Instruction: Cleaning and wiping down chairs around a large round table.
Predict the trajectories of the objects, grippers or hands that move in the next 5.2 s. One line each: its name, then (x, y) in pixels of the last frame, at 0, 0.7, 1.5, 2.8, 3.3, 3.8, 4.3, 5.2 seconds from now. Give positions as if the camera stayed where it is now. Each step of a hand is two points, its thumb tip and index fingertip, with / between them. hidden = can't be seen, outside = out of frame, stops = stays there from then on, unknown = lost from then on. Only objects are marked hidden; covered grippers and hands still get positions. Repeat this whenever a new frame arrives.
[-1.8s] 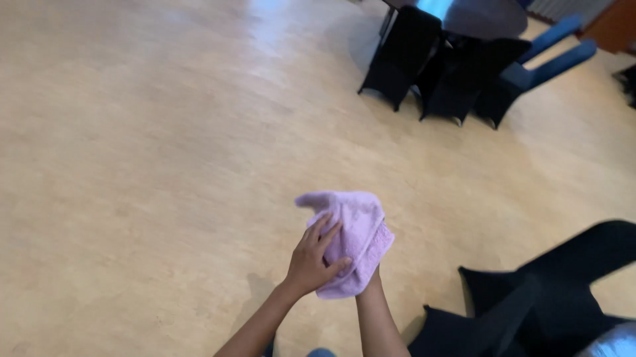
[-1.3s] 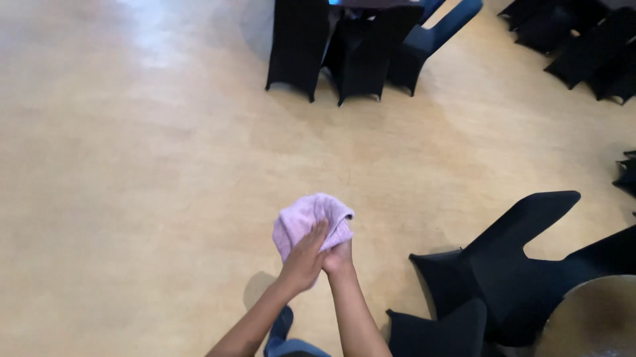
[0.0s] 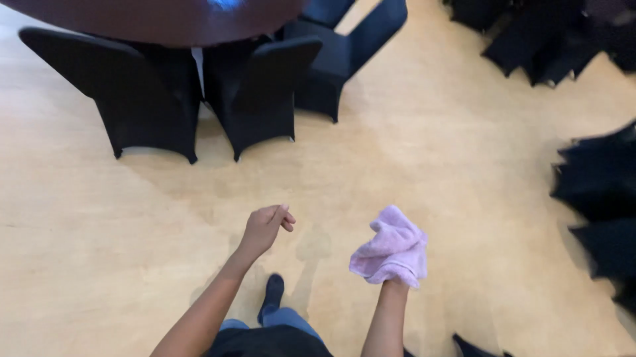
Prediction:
pink cleaning cloth: (393, 248) (307, 37) (281, 58) (266, 132) (342, 105) (241, 118) (257, 128) (289, 43)
black covered chair: (256, 95) (256, 95) (256, 95) (282, 108) (279, 113) (281, 117) (281, 124) (278, 107)
left hand: (286, 206)/(291, 221) (253, 93)/(250, 90) (253, 52)/(236, 58) (289, 122)/(277, 135) (295, 130)/(283, 143) (301, 149)/(290, 158) (305, 164)/(293, 173) (294, 136)/(285, 140)
right hand: (425, 206)/(410, 208) (303, 50)/(301, 30) (295, 62)/(289, 65) (268, 125)/(259, 128) (324, 102)/(324, 103) (255, 107)/(248, 111) (276, 121)/(269, 126) (293, 55)/(279, 41)

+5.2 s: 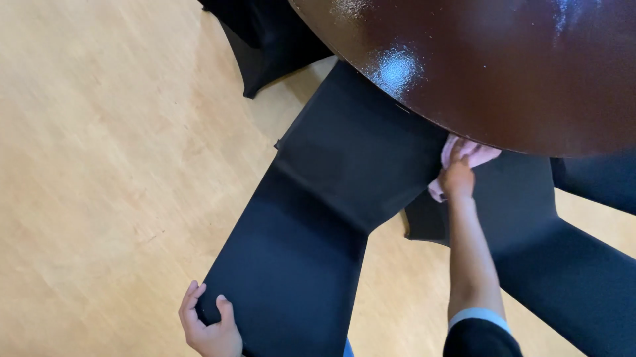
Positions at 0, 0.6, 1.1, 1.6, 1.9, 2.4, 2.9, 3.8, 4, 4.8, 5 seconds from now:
pink cleaning cloth: (463, 159) (372, 241) (292, 171) (368, 241) (248, 231) (253, 250) (386, 250) (305, 179) (272, 150) (193, 40) (152, 20)
black covered chair: (323, 203) (318, 203) (308, 199) (297, 222) (315, 221) (327, 215) (334, 225) outside stops
black covered chair: (266, 42) (266, 42) (266, 42) (266, 42) (266, 42) (266, 42) (266, 42) (266, 42) (266, 42) (266, 42) (105, 65)
left hand: (222, 299)/(203, 290) (235, 294)/(220, 285) (227, 289)/(214, 279) (230, 286)/(220, 277) (226, 282)/(211, 269) (211, 293)/(203, 277) (237, 267)/(242, 252) (329, 159)/(321, 131) (327, 129)/(320, 108) (33, 40)/outside (65, 39)/(18, 31)
right hand: (446, 175)/(459, 140) (377, 221)/(379, 222) (314, 190)/(300, 169) (359, 237)/(359, 229) (241, 273)/(223, 246) (244, 279)/(238, 247) (376, 254)/(373, 248) unknown

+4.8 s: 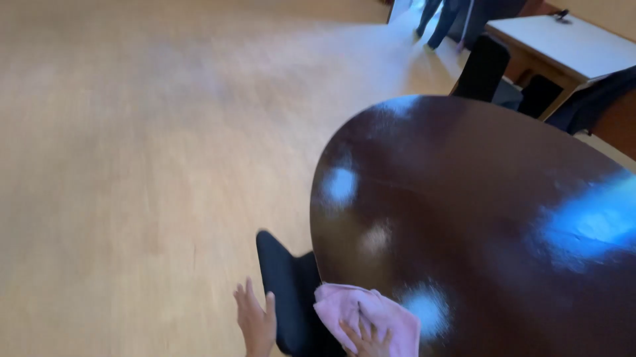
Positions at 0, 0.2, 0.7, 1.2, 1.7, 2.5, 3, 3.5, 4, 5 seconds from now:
pink cleaning cloth: (366, 315) (338, 276) (313, 251) (356, 206) (353, 209) (468, 211) (418, 273) (390, 305) (371, 250) (337, 255)
black covered chair: (295, 296) (288, 282) (273, 301) (369, 241) (354, 230) (348, 235) (346, 238) (350, 226) (362, 233) (376, 233)
left hand: (271, 291)/(246, 276) (281, 277)/(256, 259) (263, 263)/(258, 242) (322, 223)/(293, 190) (266, 201)/(254, 191) (229, 207)/(218, 212) (230, 204)/(219, 210) (245, 200)/(236, 204) (256, 196)/(248, 200) (280, 192)/(275, 196)
right hand: (338, 335)/(339, 308) (320, 299)/(316, 272) (295, 253)/(292, 241) (345, 234)/(351, 223) (359, 224)/(355, 209) (463, 233)/(469, 218) (411, 295)/(408, 276) (363, 299)/(378, 280) (356, 266)/(361, 249) (332, 257)/(346, 251)

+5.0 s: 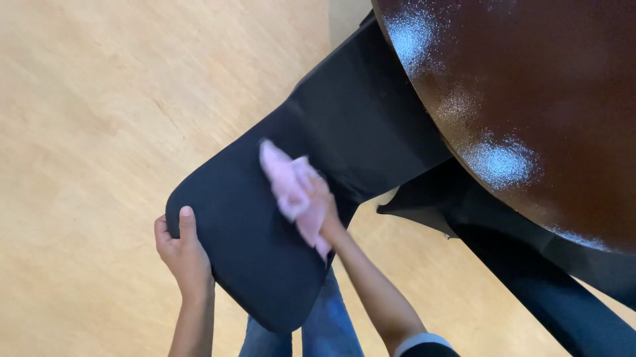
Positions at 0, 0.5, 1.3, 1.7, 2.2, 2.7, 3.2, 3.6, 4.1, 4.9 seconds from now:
pink cleaning cloth: (296, 194) (250, 161) (389, 173) (384, 234) (411, 172) (358, 159) (355, 108) (389, 188) (347, 65) (257, 124)
black covered chair: (318, 159) (320, 163) (327, 154) (342, 146) (344, 98) (344, 98) (344, 98) (344, 98) (344, 98) (322, 92)
left hand: (183, 206)/(183, 208) (191, 211)/(165, 201) (185, 206)/(163, 196) (275, 141)/(285, 136) (217, 148)/(214, 130) (128, 252)/(130, 245) (159, 250)/(161, 245) (173, 211)/(174, 204) (242, 76)/(238, 61) (272, 139)/(239, 109)
right hand: (292, 201)/(301, 183) (259, 169)/(254, 142) (394, 173)/(413, 171) (373, 242)/(368, 229) (391, 177)/(404, 166) (347, 113)/(349, 97) (358, 123)/(356, 102) (404, 227)/(398, 206) (389, 51)/(385, 11) (255, 96)/(256, 91)

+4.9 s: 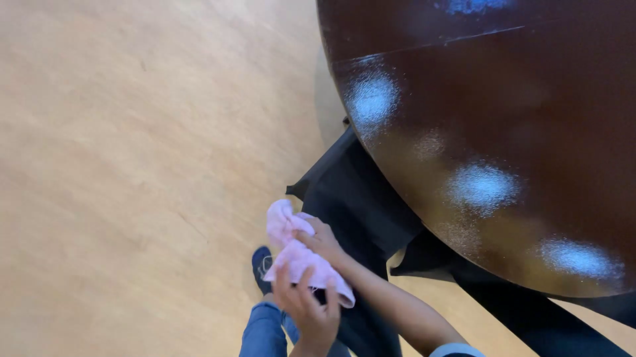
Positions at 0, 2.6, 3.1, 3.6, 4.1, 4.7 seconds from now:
pink cleaning cloth: (301, 253) (541, 310) (547, 300) (519, 293) (554, 354) outside
black covered chair: (492, 293) (492, 293) (512, 280) (509, 284) (532, 307) (540, 324)
black covered chair: (353, 228) (372, 216) stops
left hand: (330, 281)/(305, 266) (452, 205)/(448, 186) (562, 328)/(535, 300) (554, 321)/(529, 306) (511, 342)/(506, 332) outside
right hand: (297, 233)/(295, 225) (540, 302)/(538, 300) (534, 282)/(522, 275) (516, 292)/(506, 282) outside/(531, 338) outside

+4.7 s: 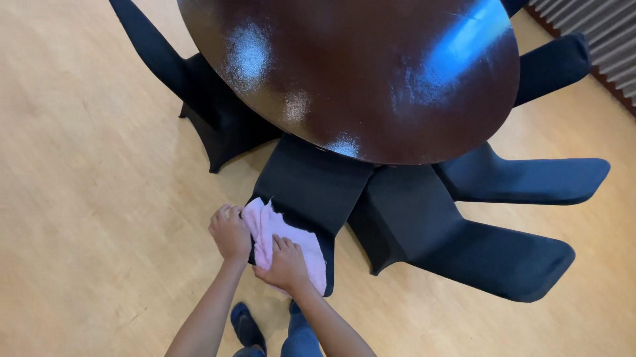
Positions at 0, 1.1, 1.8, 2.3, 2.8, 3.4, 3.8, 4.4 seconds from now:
right hand: (256, 268)/(274, 236) (263, 246)/(282, 234) stops

